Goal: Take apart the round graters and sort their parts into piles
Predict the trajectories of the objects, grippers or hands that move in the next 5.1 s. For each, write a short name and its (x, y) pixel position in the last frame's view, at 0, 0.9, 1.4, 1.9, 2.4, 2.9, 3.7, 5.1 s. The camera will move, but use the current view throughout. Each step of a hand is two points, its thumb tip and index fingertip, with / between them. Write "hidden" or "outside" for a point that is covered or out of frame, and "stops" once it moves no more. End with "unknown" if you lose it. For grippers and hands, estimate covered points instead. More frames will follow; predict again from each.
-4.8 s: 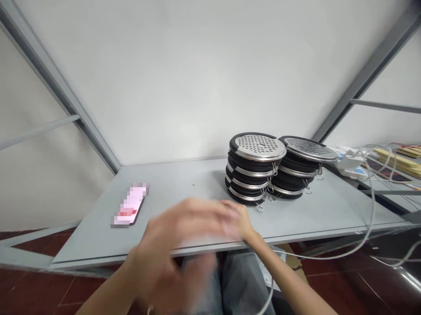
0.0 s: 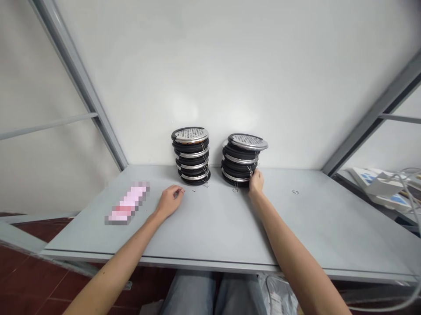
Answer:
round black grater base: (191, 143) (191, 143) (191, 143) (191, 143) (191, 143) (191, 143) (191, 141) (213, 202)
perforated steel grater disc: (191, 135) (191, 135) (191, 135) (191, 135) (191, 135) (191, 135) (192, 134) (214, 197)
left hand: (183, 190)/(185, 193) (200, 190)/(202, 195) (200, 191)/(202, 195) (198, 191)/(201, 192) (205, 199)/(205, 187) (207, 208)/(206, 193) (184, 146)/(181, 129) (198, 206)/(206, 198)
right hand: (257, 170)/(251, 170) (263, 185)/(277, 183) (262, 185)/(279, 181) (272, 187)/(292, 185) (235, 188)/(232, 181) (222, 199)/(219, 191) (227, 195)/(223, 192) (232, 192)/(227, 191)

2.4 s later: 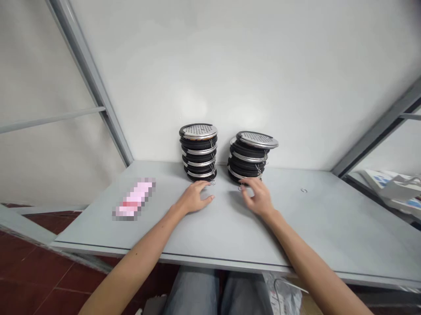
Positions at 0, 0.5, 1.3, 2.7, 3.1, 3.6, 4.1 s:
round black grater base: (199, 139) (199, 139) (200, 136) (220, 199) (217, 195) (215, 198) (216, 194)
perforated steel grater disc: (199, 131) (199, 131) (200, 129) (221, 194) (218, 192) (216, 196) (217, 190)
left hand: (212, 196)/(212, 184) (214, 205)/(212, 190) (193, 142)/(190, 124) (206, 202)/(215, 195) (207, 202)/(213, 193) (213, 213)/(211, 199) (204, 200)/(206, 187)
right hand: (243, 186)/(240, 179) (229, 197)/(226, 188) (234, 193)/(229, 189) (241, 190)/(235, 189) (233, 195)/(228, 186) (220, 215)/(216, 195) (229, 200)/(225, 190)

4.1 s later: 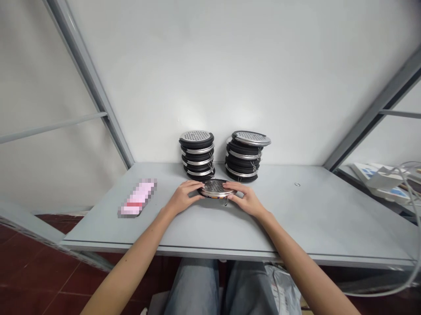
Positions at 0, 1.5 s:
round black grater base: (214, 192) (172, 182)
perforated steel grater disc: (216, 187) (233, 183)
left hand: (203, 197)/(205, 185) (161, 189)/(165, 180)
right hand: (227, 196)/(223, 187) (250, 178)/(244, 177)

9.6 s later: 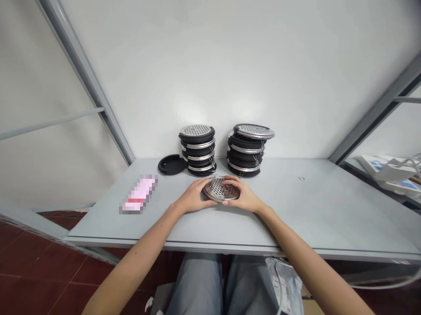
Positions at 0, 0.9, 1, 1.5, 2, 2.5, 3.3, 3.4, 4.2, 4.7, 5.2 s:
perforated steel grater disc: (221, 189) (222, 187) (224, 187) (222, 182) (223, 183) (223, 180) (290, 160) (287, 165) (279, 169) (276, 167) (276, 167)
perforated steel grater disc: hidden (220, 197) (220, 200) (223, 199) (223, 199) (223, 199) (222, 198) (222, 199) (224, 195) (227, 190) (242, 195)
left hand: (216, 205)/(214, 179) (215, 210)/(214, 177) (215, 211)/(214, 177) (209, 188)/(211, 177) (210, 186)/(211, 179) (208, 182)/(209, 180) (217, 204)/(215, 184) (217, 204)/(215, 184) (218, 212)/(216, 182) (217, 202)/(216, 183) (217, 208)/(219, 188)
right hand: (223, 204)/(222, 183) (224, 196)/(223, 180) (225, 194)/(224, 180) (227, 193)/(226, 177) (238, 185)/(232, 179) (240, 180)/(236, 177) (304, 171)/(307, 171) (303, 172)/(306, 174) (282, 177)/(289, 176) (274, 176)/(274, 169) (259, 189)/(250, 181)

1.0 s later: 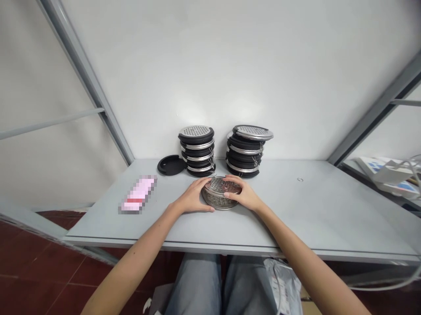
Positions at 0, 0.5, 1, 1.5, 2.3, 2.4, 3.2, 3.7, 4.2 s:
perforated steel grater disc: (222, 187) (221, 183) (222, 183) (222, 181) (288, 161) (285, 166) (277, 170) (274, 168) (274, 168)
perforated steel grater disc: (219, 200) (221, 200) (221, 200) (221, 200) (220, 199) (221, 199) (222, 195) (226, 191) (241, 195)
left hand: (214, 211)/(213, 178) (208, 188)/(210, 178) (209, 186)/(210, 180) (207, 183)/(208, 180) (215, 204)/(214, 184) (215, 204)/(214, 184) (216, 213)/(215, 182) (215, 202)/(215, 183) (215, 208)/(218, 188)
right hand: (224, 194)/(223, 180) (226, 194)/(225, 177) (236, 186)/(231, 180) (239, 180)/(234, 177) (302, 172)/(305, 172) (301, 173)/(304, 175) (281, 178)/(287, 177) (272, 176)/(272, 170) (258, 189)/(249, 182)

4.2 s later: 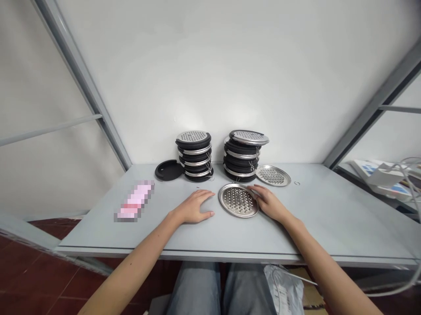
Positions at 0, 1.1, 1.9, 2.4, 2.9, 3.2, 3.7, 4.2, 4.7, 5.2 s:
perforated steel grater disc: (239, 200) (252, 198) (219, 211) (211, 197) (211, 197) (210, 197) (213, 200) (214, 200) (213, 204) (212, 204)
left hand: (213, 214)/(216, 194) (212, 206)/(213, 196) (214, 225)/(217, 192) (210, 204)/(206, 183) (205, 194)/(205, 186) (207, 208)/(202, 183) (207, 203)/(207, 188) (207, 202)/(202, 184) (204, 203)/(197, 186) (205, 220)/(209, 189)
right hand: (256, 194)/(246, 187) (268, 186)/(275, 182) (239, 203)/(230, 198) (224, 189)/(217, 188) (228, 191)/(224, 192) (228, 190)/(224, 191) (227, 190)/(224, 191) (229, 189)/(225, 186) (233, 187)/(229, 187) (283, 181)/(293, 179)

